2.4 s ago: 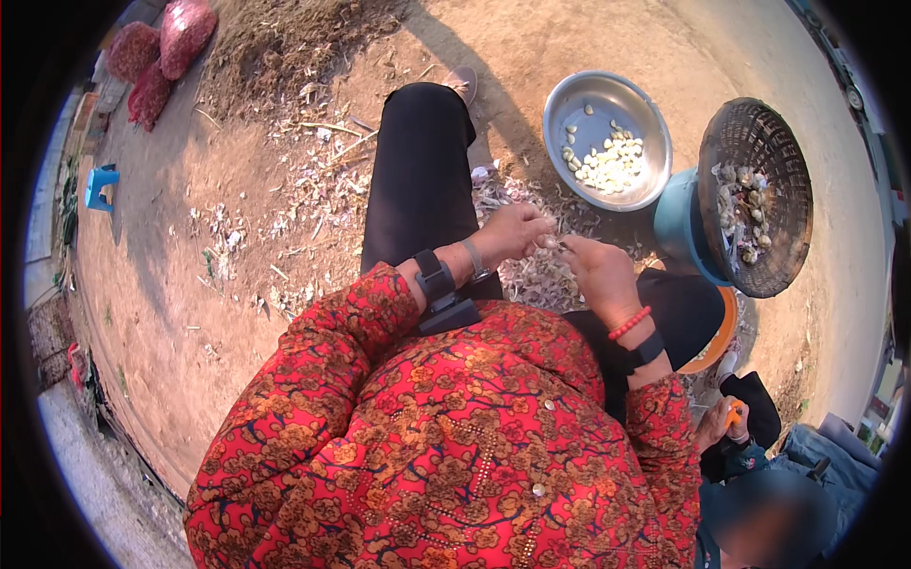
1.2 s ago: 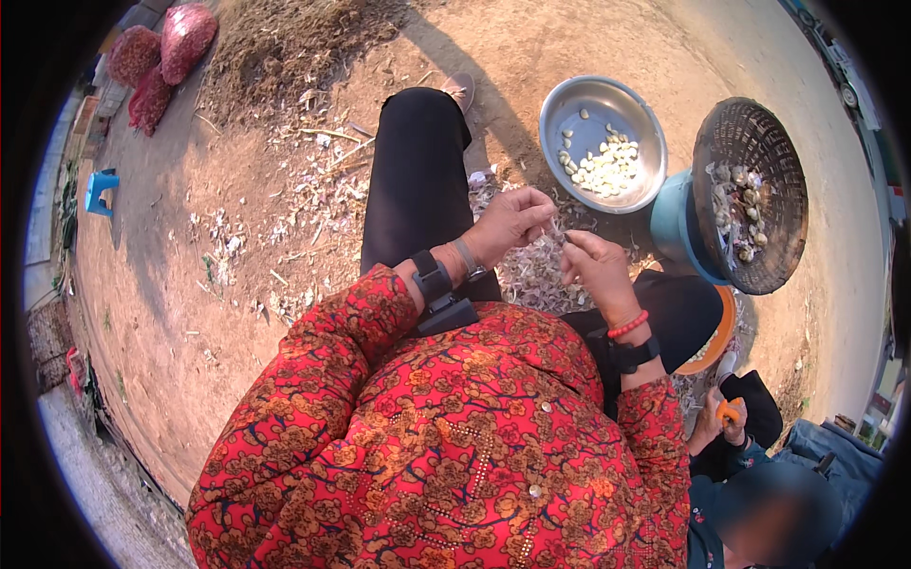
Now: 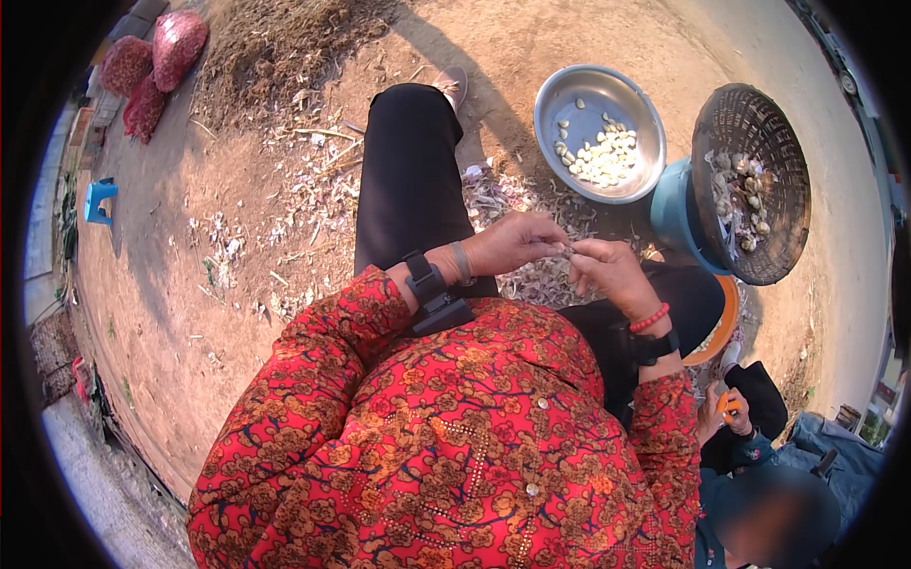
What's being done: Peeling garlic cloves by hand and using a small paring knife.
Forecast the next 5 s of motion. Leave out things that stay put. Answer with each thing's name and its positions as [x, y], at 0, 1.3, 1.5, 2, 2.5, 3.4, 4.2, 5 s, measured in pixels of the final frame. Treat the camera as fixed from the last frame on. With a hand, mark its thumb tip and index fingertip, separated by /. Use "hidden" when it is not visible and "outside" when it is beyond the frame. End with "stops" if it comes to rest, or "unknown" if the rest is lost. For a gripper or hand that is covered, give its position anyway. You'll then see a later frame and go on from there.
small paring knife: [572, 252] [566, 242] [567, 253] [564, 246] [567, 241] [563, 244] [578, 232] [593, 225]
garlic clove: [565, 249] [559, 238] [547, 223] [556, 233] [555, 239] [546, 233] [562, 234] [559, 239]
left hand: [557, 254]/[563, 245] [556, 231]/[557, 233] [546, 216]/[549, 218] [549, 225]/[556, 225] [551, 229]/[557, 233] [537, 201]/[547, 212] [557, 229]/[562, 232] [545, 228]/[553, 222]
right hand: [575, 259]/[566, 259] [572, 249]/[560, 244] [571, 261]/[561, 253] [563, 253]/[557, 242] [567, 249]/[556, 244] [564, 251]/[554, 244] [557, 242]/[557, 233] [577, 230]/[578, 214]

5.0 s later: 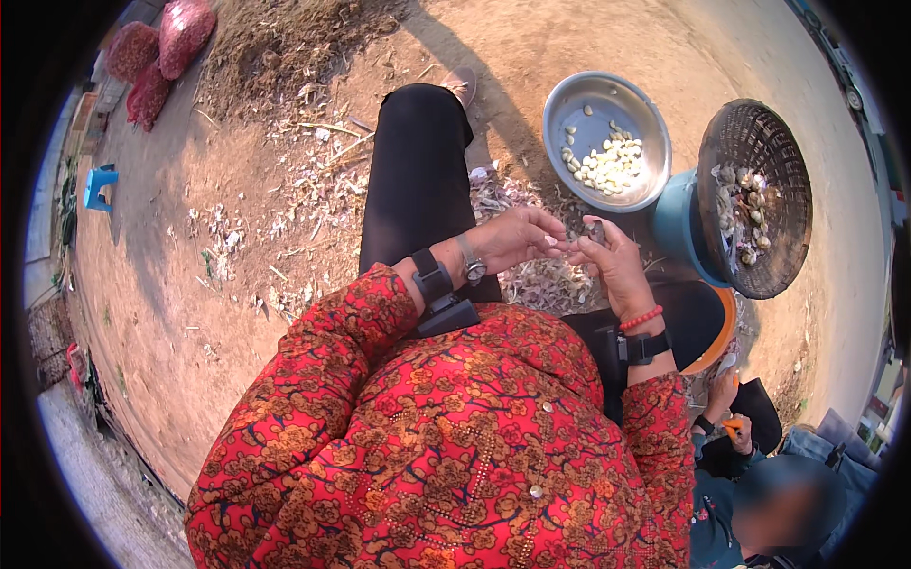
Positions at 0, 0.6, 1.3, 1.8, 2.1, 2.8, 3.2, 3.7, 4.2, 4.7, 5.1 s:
small paring knife: [598, 233] [587, 256] [575, 259] [575, 259] [575, 259] [571, 261] [570, 252] [569, 252] [572, 250] [575, 265] [572, 266]
garlic clove: [564, 246] [555, 248] [561, 251] [558, 253] [559, 254] [558, 253] [560, 245] [564, 246] [564, 241] [556, 219] [563, 263]
left hand: [551, 235]/[558, 229] [550, 226]/[554, 238] [558, 240]/[556, 243] [558, 241]/[554, 243] [558, 238]/[555, 243] [556, 241]/[556, 248] [561, 246]/[561, 241] [564, 245]/[565, 246] [562, 230]/[567, 236] [559, 226]/[561, 224] [556, 271]/[558, 259]
right hand: [583, 238]/[583, 222] [571, 264]/[574, 241] [561, 267]/[560, 247] [561, 265]/[562, 249] [563, 264]/[565, 250] [564, 267]/[557, 261] [566, 262]/[556, 258] [567, 260]/[556, 254] [570, 257]/[560, 247] [572, 272]/[566, 266] [574, 276]/[572, 271]

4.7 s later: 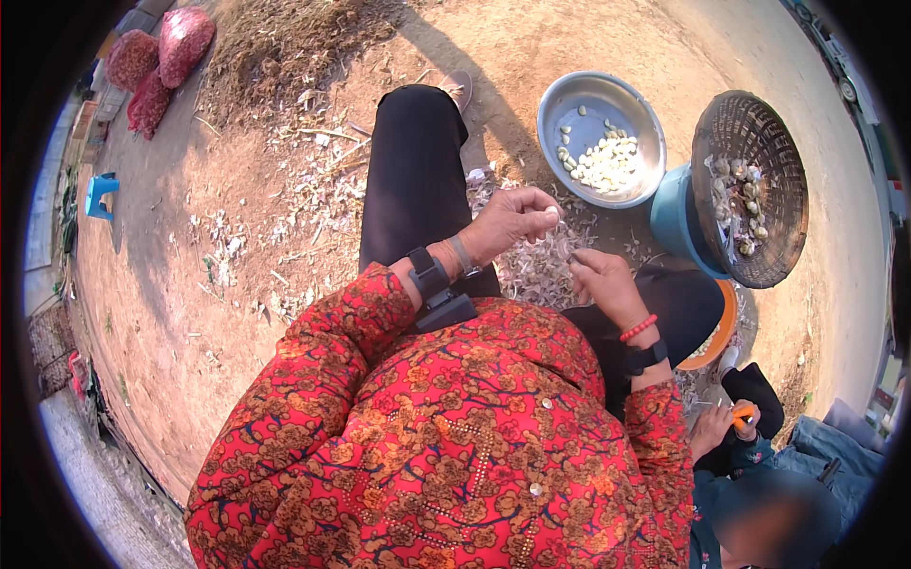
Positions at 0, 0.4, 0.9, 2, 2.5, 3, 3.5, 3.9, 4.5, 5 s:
small paring knife: [574, 259] [571, 260] [567, 259] [572, 251] [567, 248] [557, 252] [578, 270] [611, 284] [659, 392] [646, 427]
garlic clove: [552, 213] [561, 257] [559, 257] [561, 244] [553, 238] [547, 247] [564, 253] [607, 263] [663, 375] [658, 413]
left hand: [556, 220]/[557, 218] [554, 265]/[556, 253] [553, 268]/[556, 255] [560, 248]/[564, 243] [552, 239]/[554, 239] [542, 238]/[542, 236] [561, 247]/[564, 246] [534, 209]/[539, 210] [343, 142]/[351, 135] [334, 54]/[352, 38]
right hand: [571, 266]/[565, 261] [572, 269]/[570, 265] [569, 269]/[562, 273] [574, 261]/[563, 259] [565, 257]/[558, 258] [553, 255]/[551, 257] [570, 270]/[558, 268] [612, 291]/[597, 287] [666, 397]/[652, 395] [653, 431]/[638, 428]

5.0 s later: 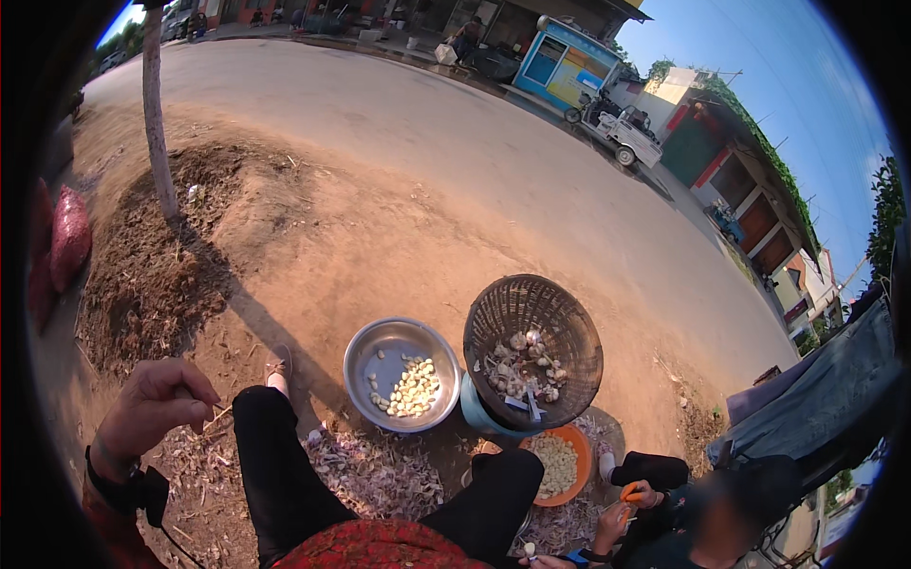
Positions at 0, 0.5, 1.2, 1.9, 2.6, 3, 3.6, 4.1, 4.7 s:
small paring knife: [528, 560] [519, 543] [506, 518] [434, 422] [407, 385] [427, 380] [417, 377] [415, 383] [404, 388]
garlic clove: [530, 548] [520, 530] [507, 506] [427, 411] [399, 381] [408, 384] [398, 380] [408, 368] [399, 372]
left hand: [200, 419]/[204, 404] [357, 453]/[363, 453] [421, 447]/[421, 450] [409, 406]/[411, 408] [400, 403]/[404, 403] [401, 385]/[402, 378] [387, 374]/[394, 372] [402, 361]/[405, 360] [400, 370]/[401, 372]
right hand: [535, 560]/[523, 564] outside [510, 520]/[497, 519] [438, 425]/[425, 427] [412, 392]/[398, 390] [429, 383]/[417, 383] [419, 378]/[409, 375] [412, 385]/[402, 382] [402, 391]/[392, 385]

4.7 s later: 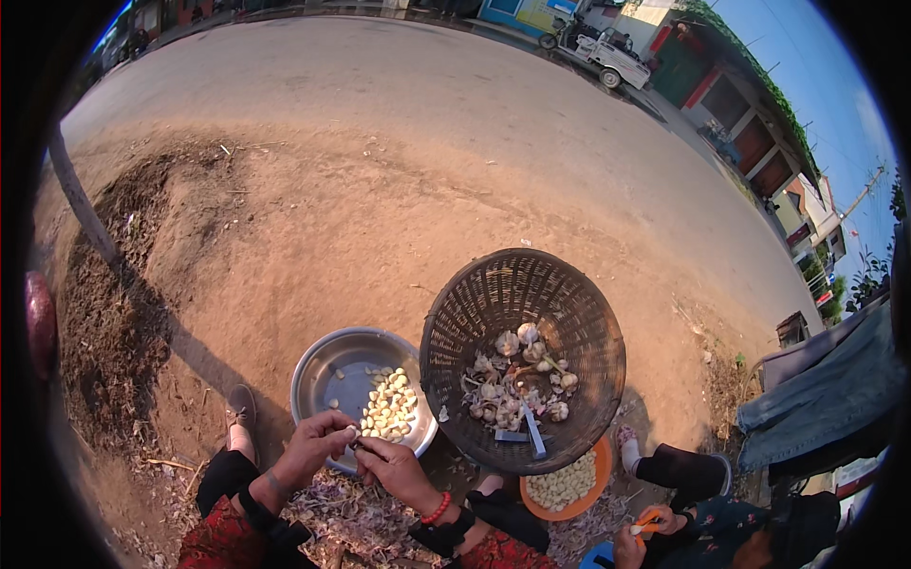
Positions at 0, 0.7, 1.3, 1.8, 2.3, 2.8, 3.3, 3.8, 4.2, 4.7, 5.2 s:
small paring knife: [363, 447] [363, 448] [361, 450] [360, 448] [369, 447] [380, 444] [378, 461] [378, 459] [375, 455] [375, 456] [372, 483]
garlic clove: [350, 432] [347, 435] [347, 437] [339, 437] [345, 441] [357, 439] [364, 457] [364, 461] [366, 456] [356, 446] [350, 447]
left hand: [350, 432]/[354, 429] [346, 435]/[348, 427] [346, 439]/[346, 433] [337, 438]/[341, 433] [339, 442]/[344, 435] [357, 443]/[359, 435] [363, 462]/[367, 454] [362, 465]/[366, 458] [363, 461]/[367, 453] [353, 441]/[363, 442] [345, 436]/[354, 438]
right hand: [360, 453]/[349, 443] [360, 453]/[352, 442] [357, 456]/[350, 446] [353, 458]/[345, 442] [358, 455]/[353, 431] [383, 448]/[376, 438] [383, 467]/[374, 458] [380, 467]/[371, 459] [381, 461]/[371, 459] [381, 458]/[371, 456] [372, 487]/[363, 479]

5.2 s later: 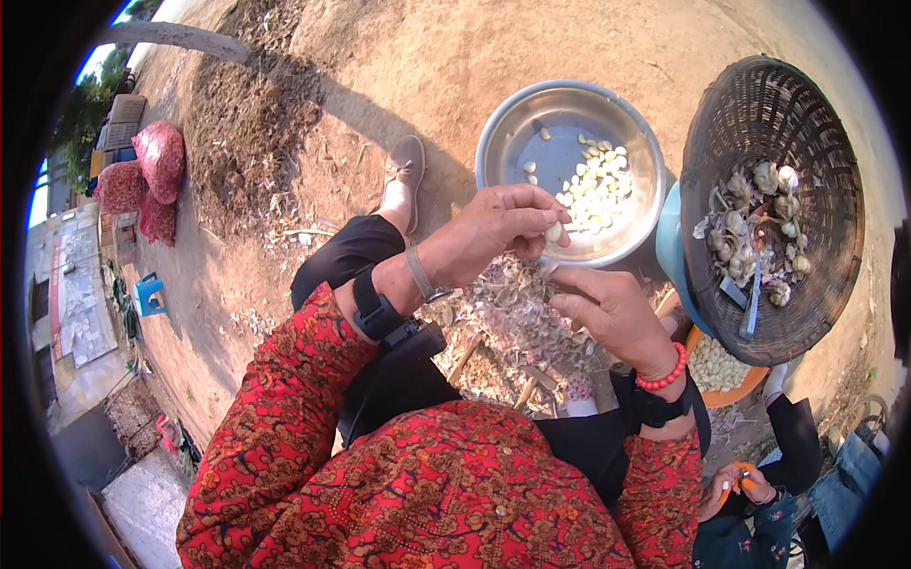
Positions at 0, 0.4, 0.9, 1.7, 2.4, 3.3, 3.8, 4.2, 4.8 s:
small paring knife: [564, 289] [573, 265] [571, 263] [586, 254] [558, 257] [578, 248] [503, 334] [503, 336] [534, 304]
garlic clove: [554, 232] [559, 250] [560, 255] [573, 251] [550, 247] [551, 236] [538, 225] [542, 228] [545, 232]
left hand: [553, 214]/[562, 220] [560, 236]/[565, 237] [565, 242]/[568, 247] [568, 241]/[578, 243] [556, 248]/[556, 242] [541, 241]/[550, 229] [539, 231]/[543, 220] [545, 231]/[547, 224] [544, 235]/[549, 231]
right hand: [562, 296]/[553, 281] [590, 269]/[581, 255] [571, 273]/[560, 269] [587, 265]/[576, 263] [558, 264]/[546, 260] [584, 253]/[567, 244] [513, 353]/[499, 321] [510, 359]/[490, 320] [518, 328]/[510, 291]

